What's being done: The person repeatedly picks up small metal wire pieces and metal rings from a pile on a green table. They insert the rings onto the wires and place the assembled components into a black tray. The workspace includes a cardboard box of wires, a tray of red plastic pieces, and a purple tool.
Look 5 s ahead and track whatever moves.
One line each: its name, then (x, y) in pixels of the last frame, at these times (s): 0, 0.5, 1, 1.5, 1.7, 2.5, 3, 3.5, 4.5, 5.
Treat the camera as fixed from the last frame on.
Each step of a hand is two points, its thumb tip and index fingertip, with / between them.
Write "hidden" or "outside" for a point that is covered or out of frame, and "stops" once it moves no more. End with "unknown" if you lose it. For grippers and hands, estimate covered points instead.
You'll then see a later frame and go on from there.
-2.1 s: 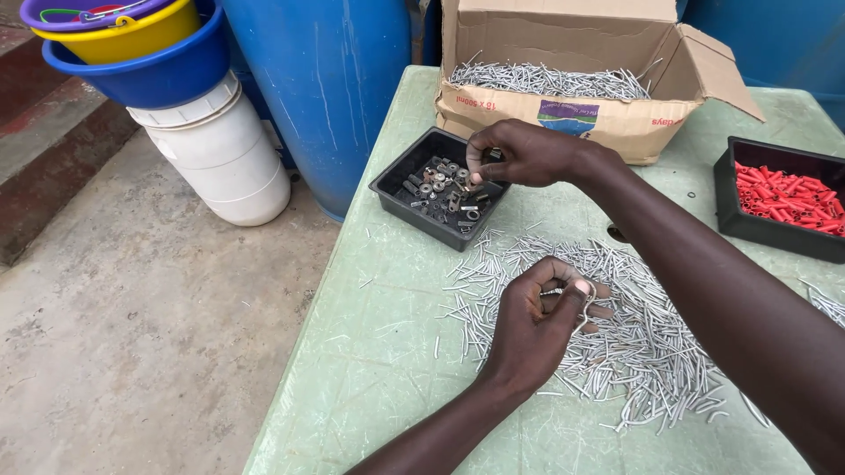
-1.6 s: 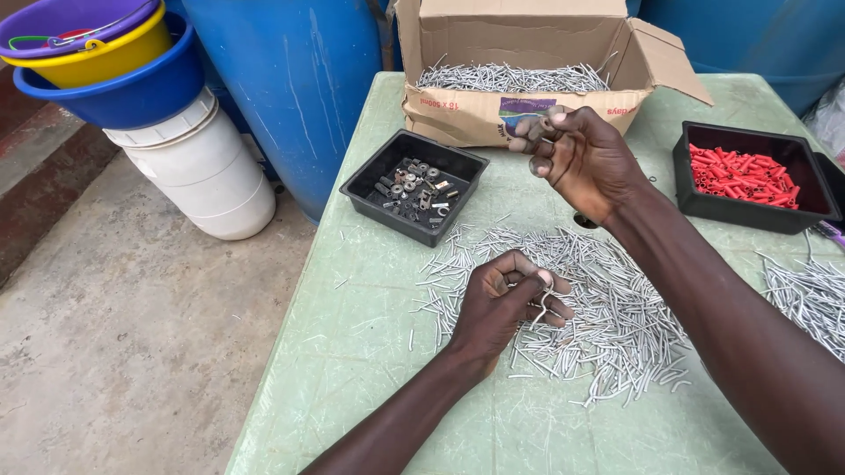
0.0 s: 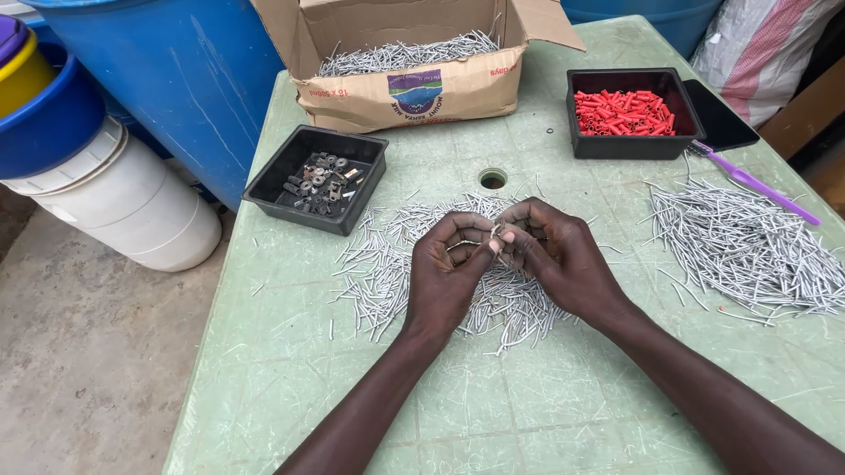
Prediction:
bent grey wire piece: (495, 231) (493, 231) (498, 233) (499, 237) (499, 238) (502, 244) (502, 252) (497, 242) (486, 221) (497, 235)
small flat metal piece: (506, 231) (504, 237) hidden hidden hidden (515, 246) (516, 252) (515, 252) (513, 252) (498, 252)
left hand: (498, 243)/(494, 224) (488, 236)/(501, 239) (482, 234)/(496, 243) (485, 229)/(495, 251) (481, 230)/(492, 248) (494, 246)/(505, 256) (493, 256)/(506, 263) (484, 280)/(486, 294) (486, 220)/(493, 210) (492, 242)/(517, 224)
right hand: (505, 232)/(493, 219) (504, 240)/(496, 223) (505, 232)/(508, 257) (518, 240)/(522, 242) (514, 238)/(512, 237) (506, 252)/(509, 255) (511, 256)/(523, 267) (523, 289)/(509, 280) (510, 258)/(516, 272) (495, 261)/(497, 287)

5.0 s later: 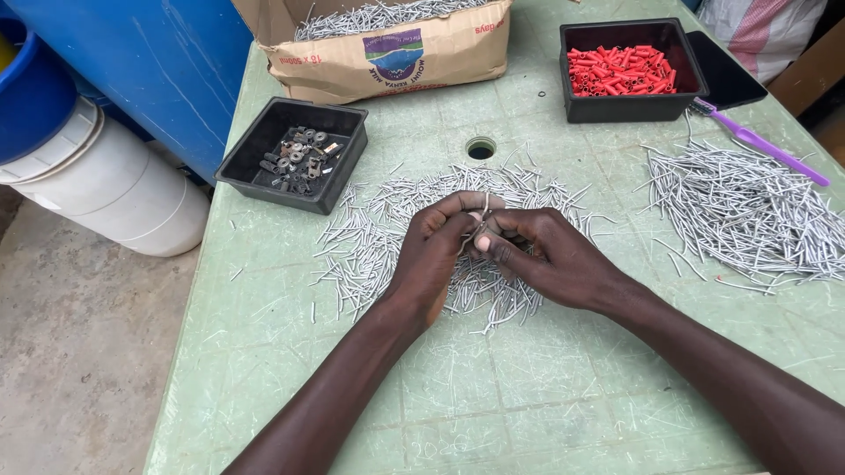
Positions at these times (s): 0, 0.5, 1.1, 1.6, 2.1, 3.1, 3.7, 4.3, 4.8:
bent grey wire piece: (483, 211) (461, 224) (475, 229) (481, 242) (495, 233) (484, 229) (487, 250) (486, 227) (496, 226)
small flat metal piece: (485, 230) (509, 222) (504, 227) (499, 241) (511, 234) (508, 229) (504, 244) (506, 223) (507, 225)
left hand: (478, 220)/(506, 199) (459, 225)/(480, 192) (466, 232)/(479, 191) (474, 247)/(485, 217) (487, 227)/(507, 231) (464, 229)/(485, 232) (469, 249)/(465, 272) (475, 215)/(480, 248) (480, 211)/(476, 255)
right hand: (481, 240)/(485, 267) (503, 232)/(508, 232) (498, 236)/(505, 240) (497, 249)/(491, 245) (505, 237)/(507, 258) (504, 238)/(496, 243) (506, 254)/(478, 227) (500, 224)/(488, 244) (502, 233)/(513, 231)

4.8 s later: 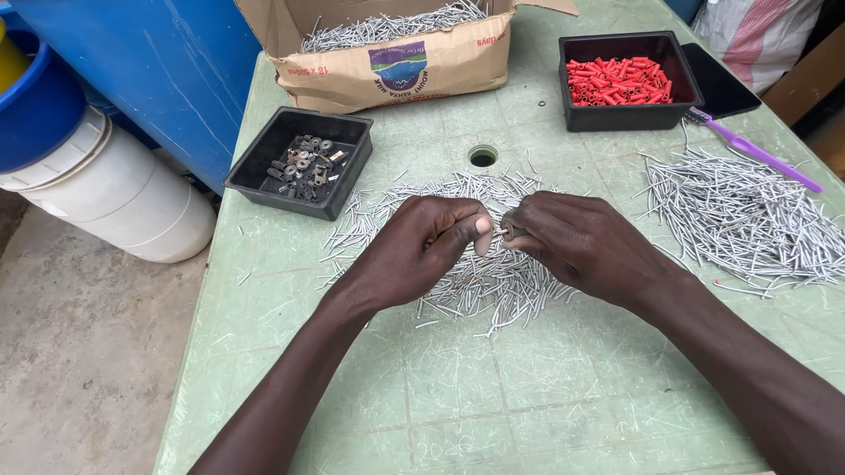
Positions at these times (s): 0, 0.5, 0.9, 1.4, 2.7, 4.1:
bent grey wire piece: (499, 232) (503, 212) (493, 204) (453, 179) (498, 211) (516, 199)
left hand: (484, 217)/(481, 260) (492, 207)/(491, 240) (484, 204)/(478, 217) (441, 175)/(440, 194) (517, 222)/(524, 216) (517, 208)/(517, 220)
right hand: (505, 239)/(515, 237) (512, 216)/(530, 224) (502, 205)/(515, 215) (461, 179)/(484, 183) (523, 195)/(506, 188) (528, 204)/(521, 211)

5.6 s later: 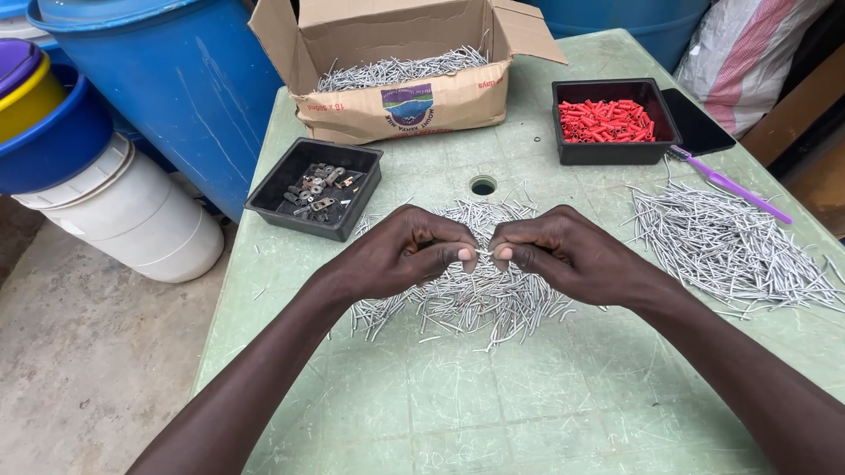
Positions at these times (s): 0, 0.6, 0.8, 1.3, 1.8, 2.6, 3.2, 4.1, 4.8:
bent grey wire piece: (483, 252) (497, 200) (506, 239) (461, 181) hidden hidden hidden hidden hidden
small bunch of grey wires: hidden hidden hidden hidden hidden hidden hidden (476, 223) (491, 207)
left hand: (470, 254)/(490, 263) (486, 206)/(480, 233) (493, 240)/(499, 270) (455, 191)/(480, 167) (421, 210)/(401, 163) (386, 224)/(391, 197) (427, 252)/(441, 242) (428, 252)/(437, 244) (445, 287)/(446, 281)
right hand: (497, 247)/(477, 263) (511, 202)/(501, 221) (520, 236)/(511, 269) (511, 187)/(492, 191) (473, 144)/(458, 158) (426, 235)/(417, 229) (460, 252)/(457, 251) (482, 211)/(481, 222) (488, 216)/(478, 209)

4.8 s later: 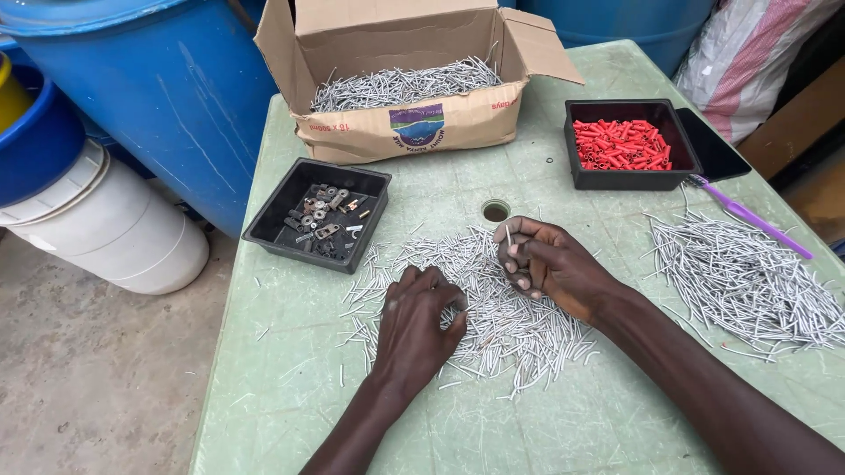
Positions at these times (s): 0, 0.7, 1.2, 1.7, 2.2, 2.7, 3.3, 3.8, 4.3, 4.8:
small bunch of grey wires: (510, 240) (484, 265) (502, 287) (524, 289) (517, 270) (522, 264) (500, 289) (494, 286) (514, 270) (515, 282)
left hand: (460, 321)/(461, 314) (423, 271)/(422, 244) (469, 288)/(461, 261) (469, 334)/(470, 328) (450, 283)/(454, 283) (450, 324)/(459, 316) (467, 289)/(466, 276) (457, 299)/(451, 279) (386, 339)/(390, 341) (407, 334)/(401, 333)
right hand: (507, 250)/(496, 241) (461, 274)/(461, 278) (477, 260)/(475, 264) (498, 270)/(493, 282) (487, 272)/(473, 275) (512, 239)/(506, 255) (469, 295)/(462, 295) (456, 288)/(457, 294) (502, 241)/(490, 260) (489, 254)/(485, 273)

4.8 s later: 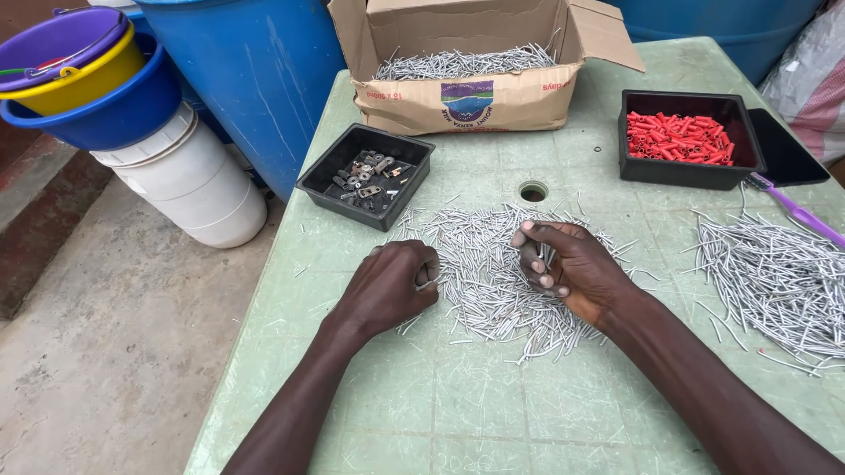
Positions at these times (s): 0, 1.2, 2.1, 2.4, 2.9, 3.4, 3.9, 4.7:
small bunch of grey wires: (545, 255) (541, 264) (546, 257) (522, 261) (545, 239) (508, 280) (532, 247) (573, 240)
left hand: (434, 292)/(428, 290) (417, 294)/(434, 290) (466, 287)/(471, 281) (469, 275)/(474, 271) (419, 270)/(427, 262) (424, 281)/(425, 287) (441, 252)/(448, 242) (477, 299)/(476, 291)
right hand: (522, 225)/(516, 242) (522, 234)/(500, 231) (522, 225)/(526, 241) (484, 268)/(479, 266) (510, 237)/(507, 242) (500, 285)/(484, 276) (504, 264)/(500, 254) (551, 198)/(551, 222)

